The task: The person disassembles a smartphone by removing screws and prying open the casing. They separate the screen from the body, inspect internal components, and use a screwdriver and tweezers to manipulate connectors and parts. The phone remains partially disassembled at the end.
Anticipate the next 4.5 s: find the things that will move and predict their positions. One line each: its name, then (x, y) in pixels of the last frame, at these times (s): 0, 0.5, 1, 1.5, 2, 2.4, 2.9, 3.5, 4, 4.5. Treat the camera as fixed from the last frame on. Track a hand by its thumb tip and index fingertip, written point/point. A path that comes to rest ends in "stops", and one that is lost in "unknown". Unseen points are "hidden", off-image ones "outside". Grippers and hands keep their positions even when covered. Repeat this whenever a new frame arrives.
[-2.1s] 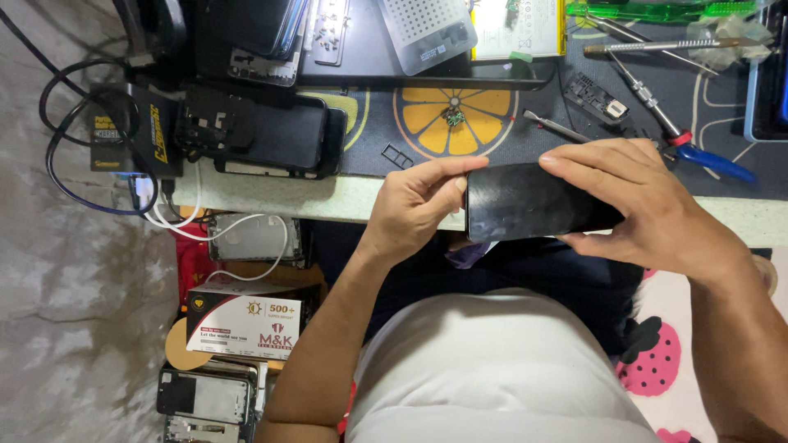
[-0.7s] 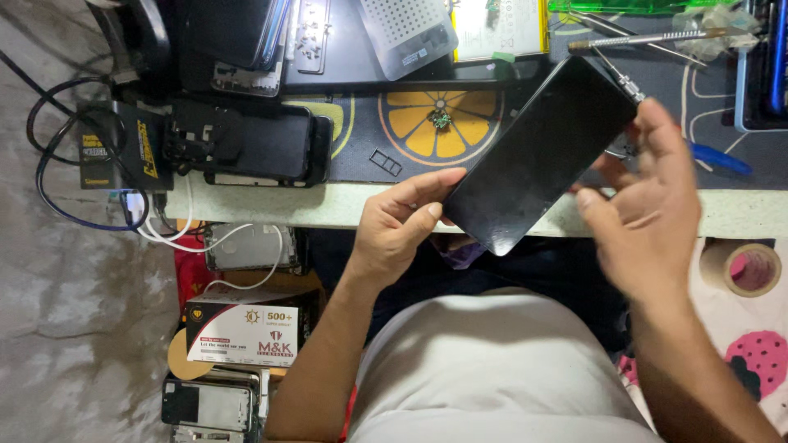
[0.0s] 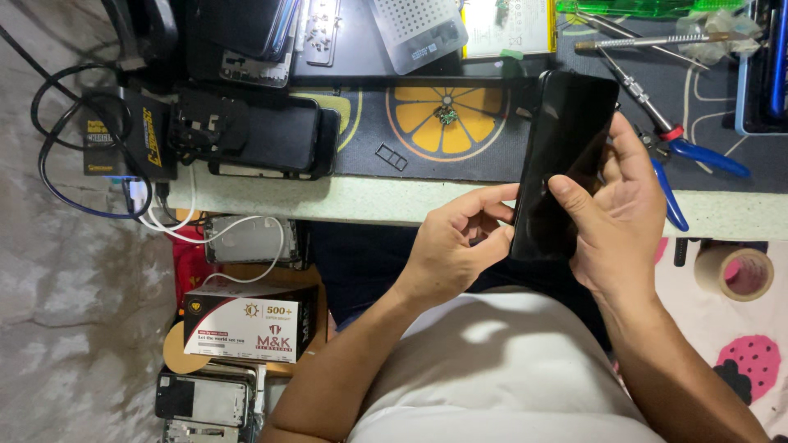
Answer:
smartphone body with screen and battery: (563, 166) (564, 164) (557, 169) (553, 175) (543, 177) (542, 177) (565, 177) (594, 167) (597, 171) (589, 169)
black plastic phone frame: hidden hidden hidden hidden (500, 178) (508, 178) (531, 173) (518, 174) (461, 180) (407, 175)
left hand: (513, 234)/(527, 192) (517, 231)/(530, 196) (513, 224)/(520, 200) (512, 215)/(519, 189) (509, 198)/(518, 157) (512, 199)/(517, 154) (517, 202)/(524, 156) (496, 197)/(501, 156) (436, 208)/(439, 169) (396, 205)/(382, 173)
right hand: (551, 181)/(599, 110) (548, 180)/(592, 108) (542, 186)/(587, 110) (537, 191)/(581, 114) (536, 195)/(571, 117) (513, 207)/(573, 120) (551, 191)/(565, 125) (623, 163)/(570, 137) (627, 160)/(568, 122) (624, 151)/(565, 122)

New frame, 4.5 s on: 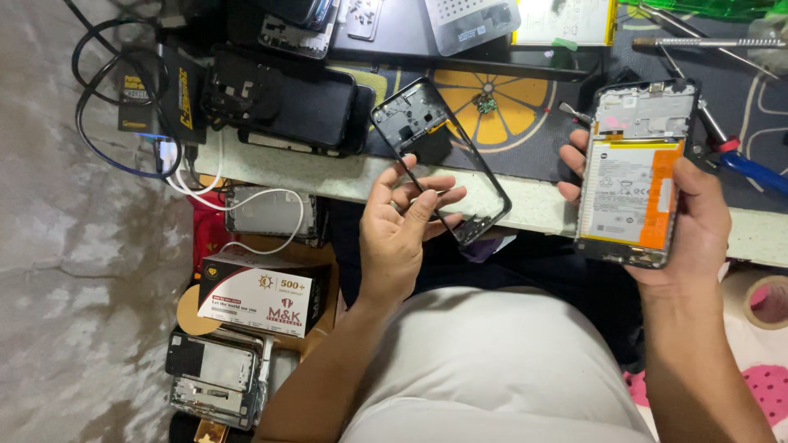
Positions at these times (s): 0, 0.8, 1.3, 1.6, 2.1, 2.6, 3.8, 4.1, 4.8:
smartphone body with screen and battery: (635, 172) (619, 175) (617, 173) (619, 173) (620, 173) (617, 171) (512, 169) (515, 164) (512, 160)
black plastic phone frame: (441, 161) (474, 162) stops
small black SIM tray: hidden hidden hidden (407, 144) (444, 116) (440, 123) hidden hidden hidden
left hand: (427, 191)/(414, 157) (438, 183)/(429, 158) (433, 167)/(428, 152) (418, 164)/(417, 153) (459, 144)/(453, 129) (458, 214)/(452, 195) (480, 196)/(466, 118) (477, 195)/(463, 116) (480, 194)/(459, 118)
right hand: (679, 156)/(614, 121) (670, 151)/(604, 126) (672, 149)/(601, 126) (673, 148)/(601, 124) (671, 148)/(603, 122) (664, 146)/(600, 124) (523, 180)/(522, 122) (549, 220)/(585, 143) (538, 211)/(580, 137)

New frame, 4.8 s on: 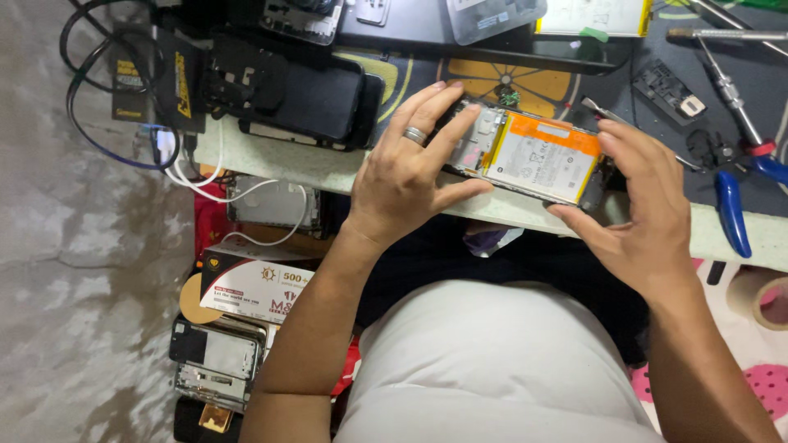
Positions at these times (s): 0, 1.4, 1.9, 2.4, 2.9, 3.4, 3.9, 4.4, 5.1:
silver screwdriver with red cap: (733, 97) (733, 97) (733, 97) (733, 97) (733, 90) (742, 195) (693, 157) (653, 156) (634, 136)
left hand: (490, 189)/(471, 108) (493, 185)/(465, 92) (489, 188)/(469, 99) (484, 192)/(473, 111) (578, 206)/(607, 165) (574, 198)/(590, 164) (572, 204)/(584, 169) stops
right hand: (551, 208)/(602, 132) (570, 211)/(622, 153) (573, 223)/(630, 180) (603, 216)/(661, 177) (761, 141)/(764, 127) (727, 195)/(742, 183) (667, 161)/(777, 102) (629, 161)/(685, 99) (611, 154)/(633, 86)

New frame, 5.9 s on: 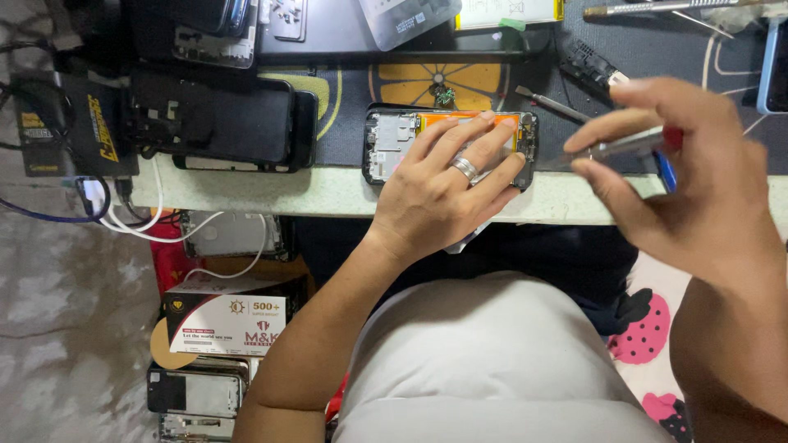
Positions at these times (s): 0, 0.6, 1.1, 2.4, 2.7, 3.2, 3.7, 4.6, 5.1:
silver screwdriver with red cap: (616, 148) (557, 187) (541, 188) (632, 141) (627, 146) (615, 150) (610, 168) (595, 175) (680, 103)
right hand: (585, 158)/(632, 88) (533, 194)/(566, 145) (527, 194)/(545, 158) (592, 155)/(659, 94) (582, 157)/(651, 100) (574, 160)/(636, 106) (570, 180)/(624, 124) (553, 187)/(603, 144) (664, 111)/(699, 101)

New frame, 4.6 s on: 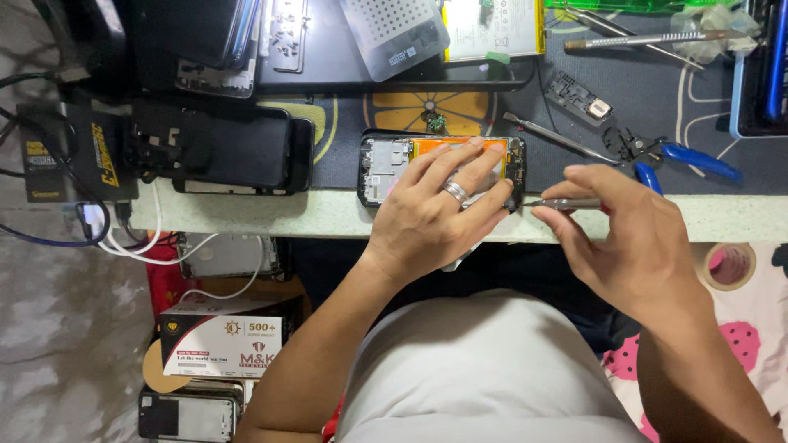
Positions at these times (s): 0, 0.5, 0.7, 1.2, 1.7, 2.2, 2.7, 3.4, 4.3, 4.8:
silver screwdriver with red cap: (573, 203) (643, 132) (605, 136) (568, 133) (567, 148) stops
left hand: (500, 214)/(503, 181) (503, 215)/(506, 186) (506, 214)/(508, 186) (465, 226)/(438, 152) (420, 219)/(361, 125) (415, 214)/(363, 130) (413, 214)/(362, 136) (401, 205)/(393, 191) stops
right hand: (541, 208)/(584, 169) (641, 136)/(673, 128) (605, 142)/(621, 140) (589, 159)/(586, 152) (506, 196)/(515, 173) (412, 232)/(405, 186) (415, 225)/(399, 188) (427, 217)/(411, 189) (424, 208)/(407, 188) (608, 155)/(609, 152)

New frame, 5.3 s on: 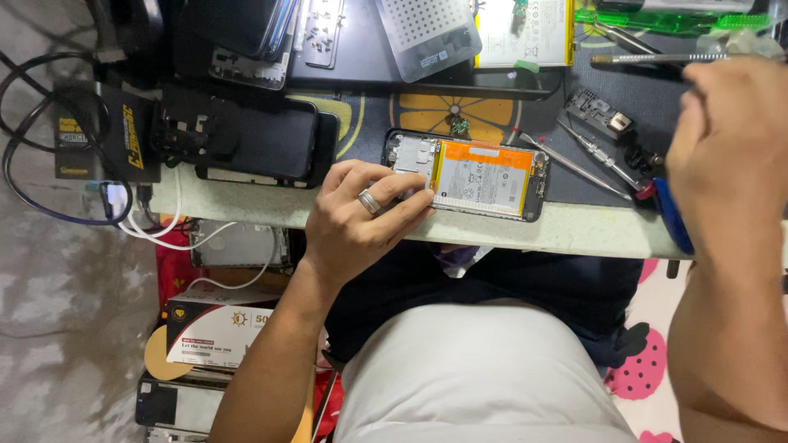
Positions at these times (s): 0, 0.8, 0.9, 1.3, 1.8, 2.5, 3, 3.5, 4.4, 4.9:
metal tweezers: (643, 48) (640, 55) (640, 58) (674, 53) (666, 112) (613, 187) (550, 231) (527, 260) (539, 274) (539, 299)
thin brush with worn handle: (675, 58) (657, 54) (649, 58) (615, 71) stops
left hand: (426, 205)/(426, 196) (426, 207)/(424, 195) (427, 207)/(424, 196) (427, 209)/(425, 194) (426, 206)/(424, 193) (428, 209)/(425, 197) (459, 206)/(454, 189) (506, 237)/(515, 233) (520, 241)/(537, 230) (456, 235)/(465, 232)
right hand: (680, 116)/(678, 111) (680, 102)/(682, 95) (681, 102)/(682, 96) (699, 89)/(689, 69) (697, 135)/(701, 134) (628, 210)/(635, 204) (567, 249)/(562, 245) (547, 271)/(544, 263) (555, 274)/(535, 280) (549, 297)/(532, 306)

